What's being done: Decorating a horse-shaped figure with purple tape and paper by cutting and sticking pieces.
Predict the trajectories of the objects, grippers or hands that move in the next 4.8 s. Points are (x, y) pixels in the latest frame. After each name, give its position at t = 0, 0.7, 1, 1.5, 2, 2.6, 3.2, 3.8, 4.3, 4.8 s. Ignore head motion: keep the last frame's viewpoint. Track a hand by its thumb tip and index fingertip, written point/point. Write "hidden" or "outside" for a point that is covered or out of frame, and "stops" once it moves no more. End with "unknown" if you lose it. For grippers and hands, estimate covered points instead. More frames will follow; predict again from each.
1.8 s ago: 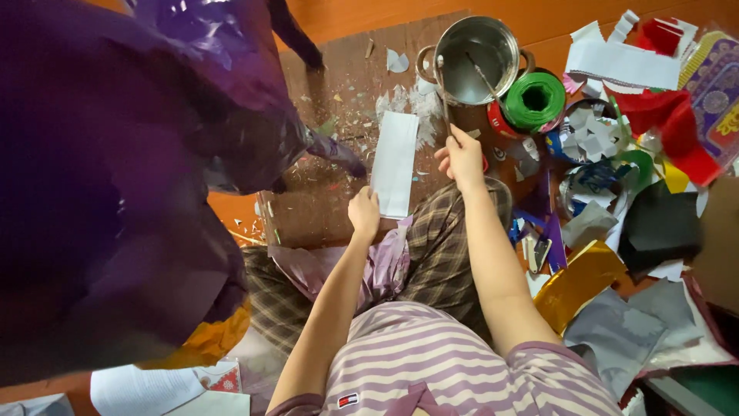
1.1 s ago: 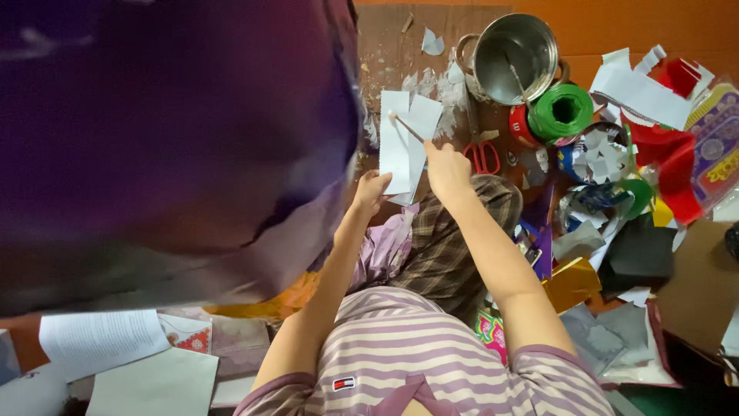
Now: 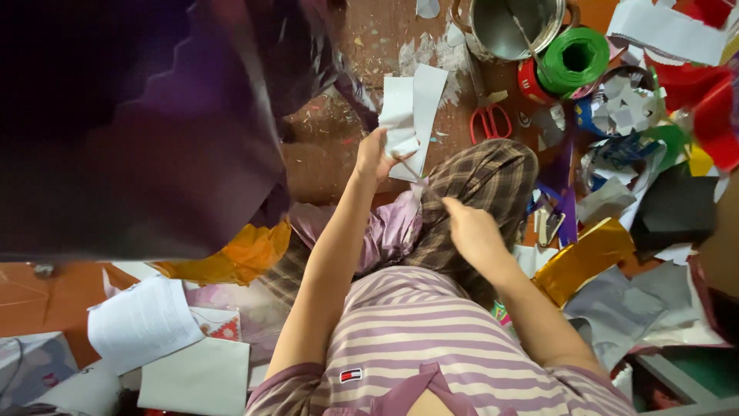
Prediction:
purple horse figure: (196, 98) (196, 98) (196, 98) (196, 98) (196, 98) (196, 98) (196, 98) outside outside outside
purple paper strip with white back: (398, 121) (404, 123) (404, 123) (410, 140) (384, 131) (298, 58) (297, 45) (266, 48) (269, 37) (266, 25)
thin wooden glue brush: (416, 177) (430, 98) (430, 101) (530, 39) (543, 75) stops
left hand: (388, 125)/(388, 126) (395, 147)/(392, 148) (395, 147)/(393, 148) (399, 136)/(409, 136) (375, 142)/(366, 126) (85, 109)/(75, 74) (144, 25)/outside outside outside outside
right hand: (458, 214)/(446, 201) (440, 130)/(431, 125) (438, 132)/(431, 127) (516, 71)/(509, 63) (405, 130)/(400, 129) outside outside outside outside outside

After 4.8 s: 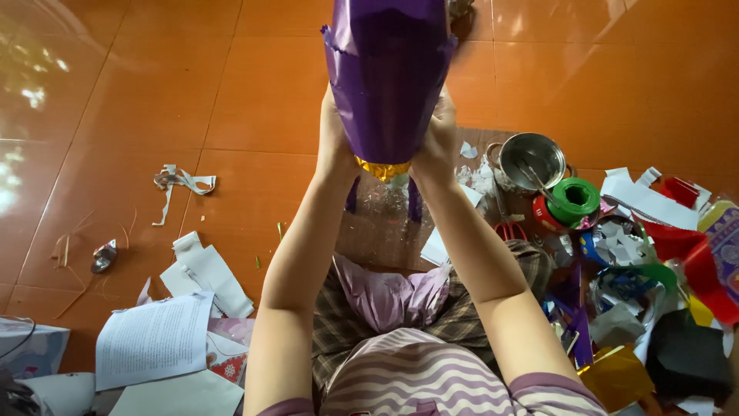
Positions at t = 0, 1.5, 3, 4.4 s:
purple horse figure: (388, 75) (384, 96) (373, 98) (364, 82)
purple paper strip with white back: (386, 121) (387, 109) (373, 123) (364, 134)
left hand: (354, 77)/(365, 73) (317, 91)/(344, 46) (313, 104)/(358, 86) (317, 130)/(319, 91)
right hand: (412, 102)/(413, 71) (465, 95)/(428, 52) (418, 129)/(398, 107) (425, 142)/(394, 115)

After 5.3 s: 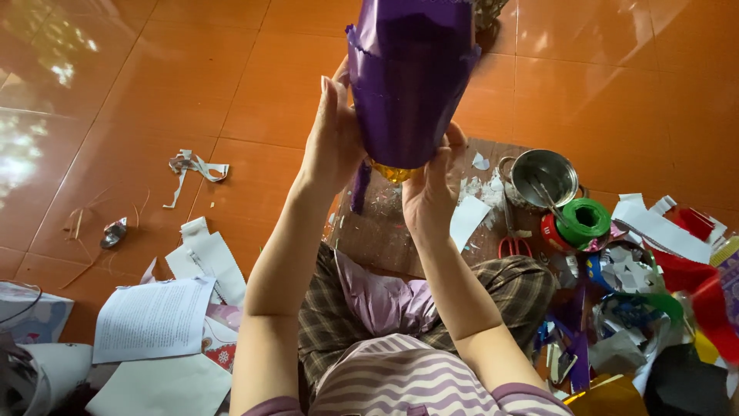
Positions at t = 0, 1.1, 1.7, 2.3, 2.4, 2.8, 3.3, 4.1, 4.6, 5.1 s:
purple horse figure: (410, 81) (333, 122) (336, 103) (401, 129) (430, 132) (432, 139) (393, 130) (349, 123) (337, 148) (336, 150)
left hand: (323, 84)/(364, 48) (419, 199)/(401, 173) (346, 154)/(344, 155) (357, 194)/(363, 170) (368, 175)/(366, 166) (362, 166)/(378, 180) (367, 202)/(352, 172) (271, 176)/(268, 176) (317, 217)/(309, 206) (364, 236)/(370, 229)
right hand: (443, 153)/(440, 119) (494, 241)/(485, 233) (461, 232)/(460, 222) (437, 185)/(444, 176) (449, 191)/(458, 188) (460, 203)/(470, 200) (517, 221)/(516, 208) (376, 223)/(381, 218) (470, 219)/(468, 210) (562, 225)/(561, 215)

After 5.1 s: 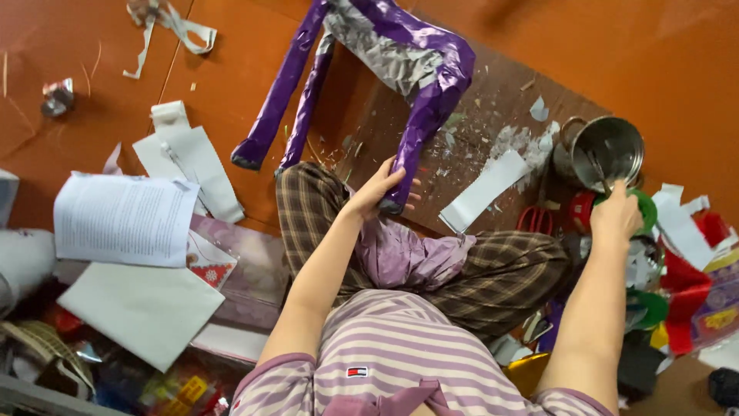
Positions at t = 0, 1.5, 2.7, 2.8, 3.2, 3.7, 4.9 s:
purple horse figure: (393, 46) (422, 54) (415, 46) (419, 46) (416, 46) (410, 42) (405, 44)
thin wooden glue brush: (599, 171) (467, 172) (619, 186) (619, 187) stops
left hand: (402, 168)/(405, 157) (413, 184)/(416, 170) (430, 154)/(422, 141) (433, 153)/(427, 146) (433, 161)/(434, 163) (432, 159)/(431, 157) (414, 130)/(432, 157)
right hand: (612, 200)/(615, 188) (454, 215)/(460, 204) (623, 210)/(629, 210) (608, 166)/(611, 164) (472, 77)/(482, 54) (430, 63)/(447, 32) (436, 80)/(463, 38)

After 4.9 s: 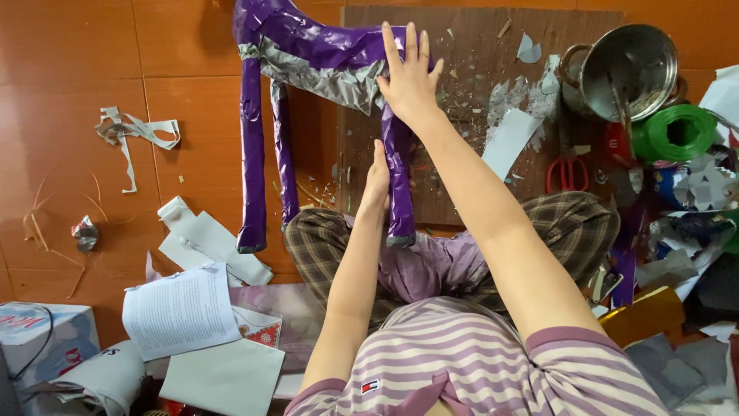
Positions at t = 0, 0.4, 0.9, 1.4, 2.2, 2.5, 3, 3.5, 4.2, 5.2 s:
purple horse figure: (329, 62) (330, 62) (336, 61) (333, 64) (334, 60) (335, 58) (334, 58) (324, 60) (313, 50) (313, 50)
left hand: (375, 142)/(406, 158) (375, 143)/(405, 159) (414, 159)/(390, 118) (416, 155)/(386, 117) (394, 89)/(365, 82) (386, 90)/(361, 82) (381, 77)/(338, 78) (366, 77)/(334, 78) (325, 176)/(319, 166) (305, 173)/(290, 156)
right hand: (380, 78)/(384, 26) (383, 60)/(374, 29) (398, 87)/(397, 59) (410, 81)/(410, 52) (397, 183)/(394, 165) (390, 195)/(398, 173) (390, 195)/(395, 176) (394, 191)/(390, 175) (519, 62)/(528, 44) (625, 198)/(631, 183)

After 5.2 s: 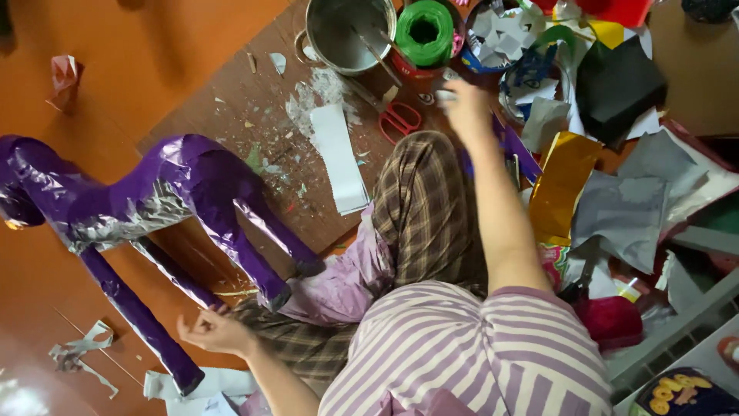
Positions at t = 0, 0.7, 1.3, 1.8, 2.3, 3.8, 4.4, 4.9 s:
small pale blue paper scrap: (277, 62) (277, 62) (292, 65) (304, 77) hidden hidden hidden hidden
gray paper scrap: (446, 92) (471, 91) (487, 85) (484, 87) (475, 98) (29, 122) hidden hidden
crumpled red and white scrap: (65, 81) (65, 81) (65, 81) (65, 81) (65, 81) (65, 81) (97, 78) (141, 179)
tangle of white paper offcuts: (81, 349) (81, 349) (81, 349) (81, 349) (81, 349) (81, 349) (91, 366) (56, 349)
left hand: (204, 312)/(180, 313) (268, 200)/(260, 188) (299, 89)/(301, 60) (309, 93)/(304, 90) (319, 102)/(319, 102) (88, 350)/(58, 380) (116, 364)/(104, 364) (91, 358)/(60, 359)
right hand: (446, 104)/(440, 90) (474, 100)/(478, 92) (491, 101)/(486, 99) (491, 105)/(487, 100) (478, 95)/(473, 95) (32, 113)/(32, 118) (78, 126)/(81, 125) (90, 217)/(31, 228)

